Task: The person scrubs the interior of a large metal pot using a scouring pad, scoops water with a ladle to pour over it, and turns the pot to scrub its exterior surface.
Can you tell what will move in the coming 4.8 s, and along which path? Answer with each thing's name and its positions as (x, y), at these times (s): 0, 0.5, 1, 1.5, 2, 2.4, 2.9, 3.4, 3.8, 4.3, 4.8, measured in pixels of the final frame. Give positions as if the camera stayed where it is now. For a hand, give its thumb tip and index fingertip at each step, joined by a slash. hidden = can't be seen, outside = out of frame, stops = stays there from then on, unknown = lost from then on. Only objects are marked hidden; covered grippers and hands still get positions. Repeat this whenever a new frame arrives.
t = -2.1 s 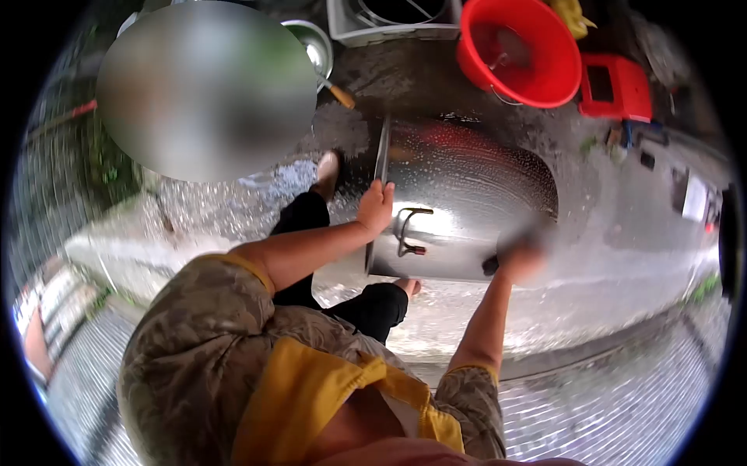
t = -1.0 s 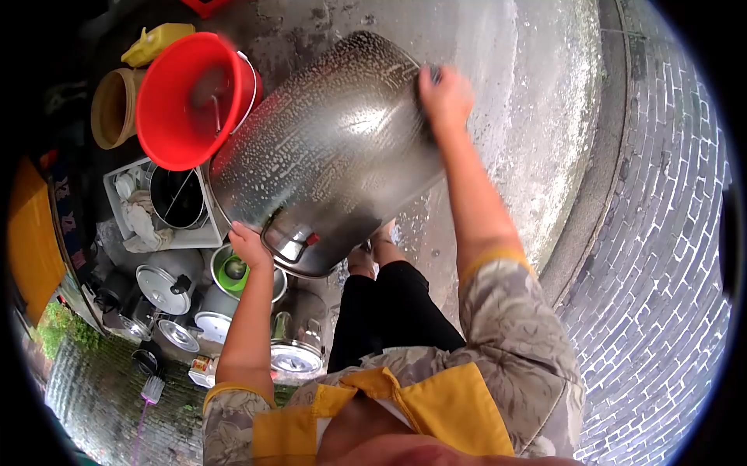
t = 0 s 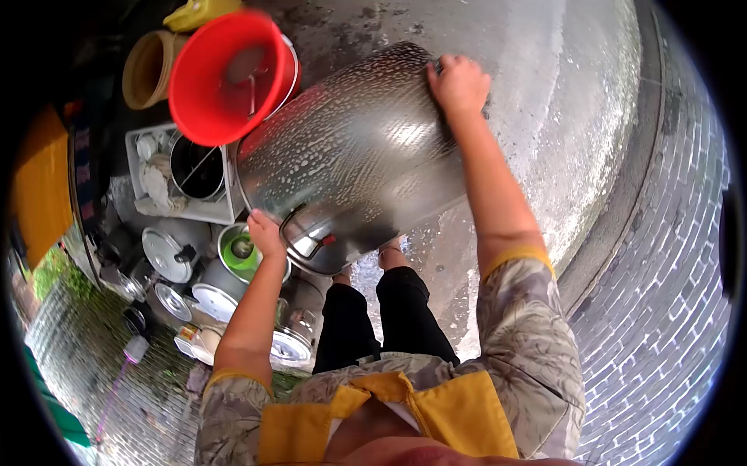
large stainless steel pot: (350, 154) (342, 167) (341, 195) (356, 210) (368, 198) (371, 165) (366, 160) (361, 163) (361, 167) (348, 186) (349, 208)
steel wool scouring pad: (437, 72) (435, 70) (253, 202) (402, 182) (420, 173) (376, 205) (451, 178) (492, 135) (462, 146) (413, 122) (286, 233)
left hand: (254, 209)/(261, 213) (257, 208)/(268, 212) (292, 251)/(308, 250) (317, 274)/(330, 266) (292, 257)/(302, 255) (260, 216)/(265, 218) (247, 201)/(255, 200) (248, 203)/(254, 202) (249, 206)/(261, 205) (257, 216)/(272, 210) (283, 242)/(302, 240)
right hand: (424, 73)/(432, 71) (416, 72)/(427, 65) (256, 209)/(257, 198) (401, 171)/(406, 172) (410, 173)/(417, 179) (382, 193)/(389, 194) (442, 167)/(449, 174) (479, 133)/(482, 142) (444, 147)/(450, 151) (399, 122)/(406, 116) (290, 242)/(288, 236)

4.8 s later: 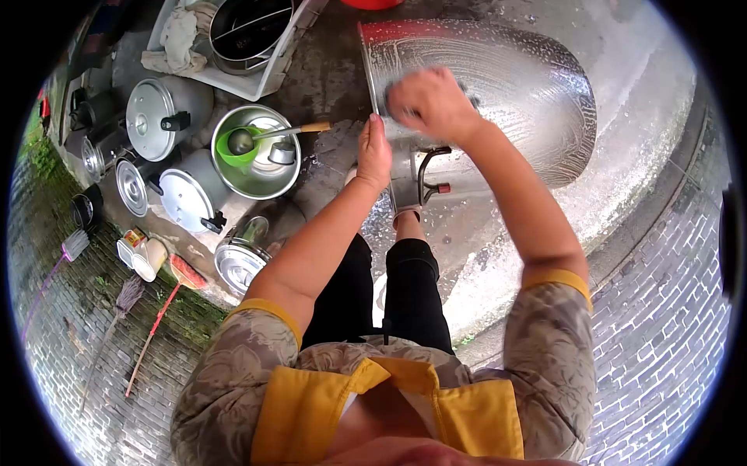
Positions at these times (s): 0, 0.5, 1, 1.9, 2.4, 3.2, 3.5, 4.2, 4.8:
large stainless steel pot: (484, 111) (475, 111) (473, 111) (437, 86) (434, 83) (434, 90) (436, 81) (442, 92) (443, 89)
steel wool scouring pad: (399, 98) (472, 102) (525, 62) (515, 97) (567, 70) (444, 25) (347, 84) (552, 77) (576, 118)
left hand: (371, 113)/(391, 124) (367, 80)/(390, 81) (388, 143)/(398, 169) (305, 45)/(309, 58) (308, 58)/(315, 70) (316, 54)/(329, 66) (316, 68)/(346, 64) (328, 76)/(329, 92) (316, 78)/(309, 88)
right hand: (399, 110)/(398, 102) (470, 109)/(466, 100) (523, 60)/(528, 55) (513, 95)/(517, 100) (550, 70)/(552, 75) (450, 31)/(451, 23) (335, 98)/(335, 84) (538, 68)/(545, 81) (567, 110)/(567, 123)

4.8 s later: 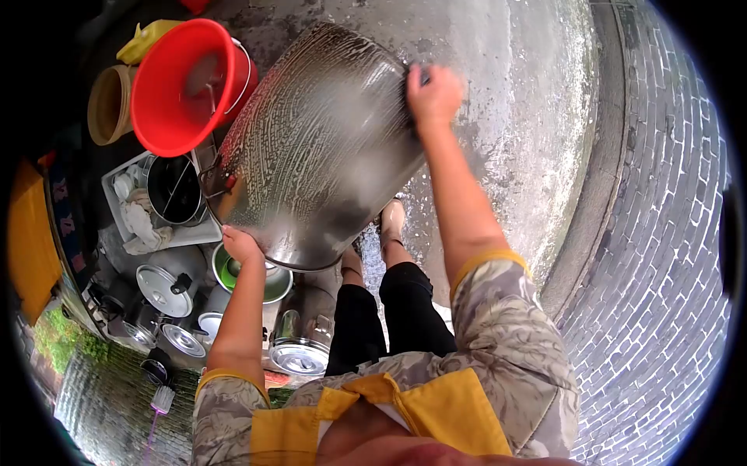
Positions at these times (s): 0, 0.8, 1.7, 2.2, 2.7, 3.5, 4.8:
large stainless steel pot: (317, 147) (314, 146) (312, 152) (304, 167) (289, 182) (308, 189) (301, 190)
steel wool scouring pad: (420, 77) (366, 46) (280, 145) (412, 88) (207, 213) (262, 213) (316, 125)
left hand: (224, 226)/(230, 227) (224, 230)/(230, 232) (226, 227)/(238, 227) (227, 224)/(241, 221) (218, 239)/(241, 213) (257, 257)/(281, 247) (223, 249)/(235, 247)
right hand: (404, 79)/(417, 89) (354, 62)/(361, 63) (280, 144)/(283, 140) (394, 93)/(410, 92) (216, 220)/(216, 213) (262, 217)/(264, 207) (305, 149)/(310, 151)

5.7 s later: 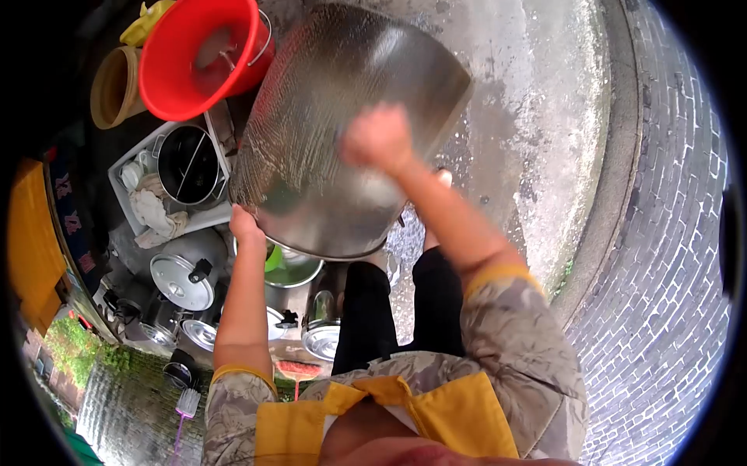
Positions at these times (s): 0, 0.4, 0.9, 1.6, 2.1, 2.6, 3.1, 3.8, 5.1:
large stainless steel pot: (341, 130) (339, 125) (340, 126) (326, 144) (316, 142) (315, 150) (308, 144) (321, 143) (330, 132)
steel wool scouring pad: (353, 137) (335, 168) (288, 211) (306, 111) (235, 213) (360, 35) (270, 183) (354, 25) (356, 67)
left hand: (232, 204)/(244, 202) (229, 203)/(242, 200) (237, 210)/(250, 206) (241, 211)/(253, 198) (238, 207)/(244, 196) (271, 223)/(281, 220) (274, 226)/(284, 227) (272, 229)/(280, 231) (254, 228)/(264, 232)
right hand: (354, 136)/(365, 136) (351, 149)/(358, 148) (294, 203)/(299, 200) (320, 75)/(324, 67) (244, 224)/(246, 217) (346, 26)/(345, 13) (278, 162)/(276, 155) (346, 34)/(362, 30) (350, 70)/(367, 67)

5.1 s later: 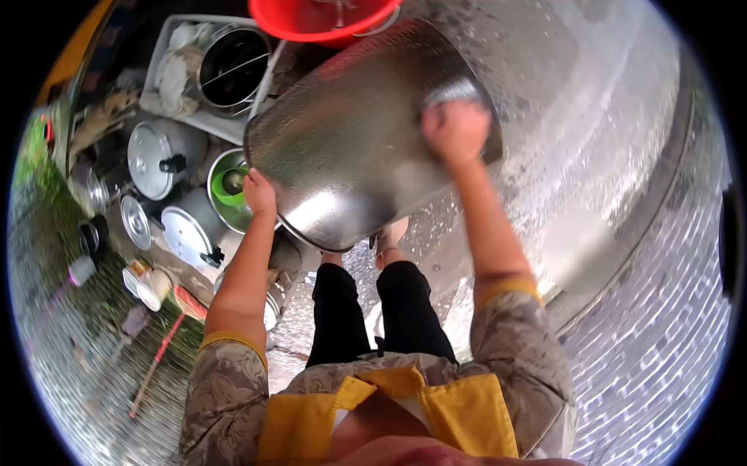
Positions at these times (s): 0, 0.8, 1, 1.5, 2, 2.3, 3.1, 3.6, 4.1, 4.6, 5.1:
large stainless steel pot: (368, 137) (374, 134) (363, 144) (356, 165) (363, 150) (371, 140) (370, 144) (368, 147) (368, 138) (364, 146) (370, 144)
steel wool scouring pad: (434, 114) (346, 152) (395, 53) (417, 78) (442, 92) (354, 157) (361, 141) (344, 124) (309, 178) (416, 158) (480, 132)
left hand: (253, 168)/(256, 175) (251, 166)/(256, 170) (273, 199)/(290, 196) (279, 201)/(300, 205) (254, 137)/(265, 142) (250, 130)/(258, 139) (248, 137)/(258, 143) (249, 140)/(261, 146) (246, 137)/(261, 140) (249, 142)/(258, 151) (244, 146)/(254, 151)
right hand: (428, 113)/(442, 120) (350, 152)/(359, 148) (391, 59)/(401, 53) (408, 81)/(420, 71) (421, 96)/(435, 102) (376, 138)/(387, 141) (372, 128)/(382, 126) (362, 113)/(374, 114) (273, 169)/(276, 167) (414, 150)/(428, 149) (472, 119)/(483, 118)

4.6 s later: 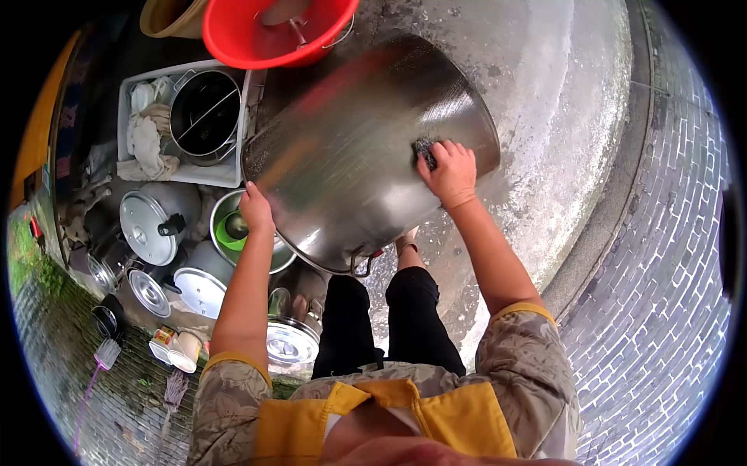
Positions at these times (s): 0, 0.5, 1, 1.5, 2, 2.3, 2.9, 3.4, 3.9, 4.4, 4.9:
large stainless steel pot: (364, 154) (367, 151) (360, 154) (362, 153) (366, 150) (359, 161) (360, 205) (365, 208) (353, 211) (350, 208) (339, 200)
steel wool scouring pad: (425, 153) (476, 111) (444, 93) (415, 76) (359, 151) (440, 53) (411, 89) (305, 194) (271, 143) (277, 212) (259, 155)
left hand: (248, 182)/(259, 188) (244, 187)/(254, 190) (244, 191)/(255, 194) (242, 189)/(255, 192) (239, 175)/(251, 179) (270, 211)/(284, 204) (276, 244)/(298, 240) (261, 189)/(280, 193) (286, 217)/(278, 207) (295, 228)/(284, 220) (278, 186)/(272, 179)
right hand: (421, 145)/(434, 141) (466, 101)/(475, 97) (439, 103)/(447, 97) (413, 93)/(419, 89) (363, 154)/(370, 153) (440, 56)/(450, 50) (395, 94)/(411, 83) (310, 195)/(310, 186) (269, 145)/(271, 135) (277, 214)/(275, 207) (254, 165)/(254, 158)

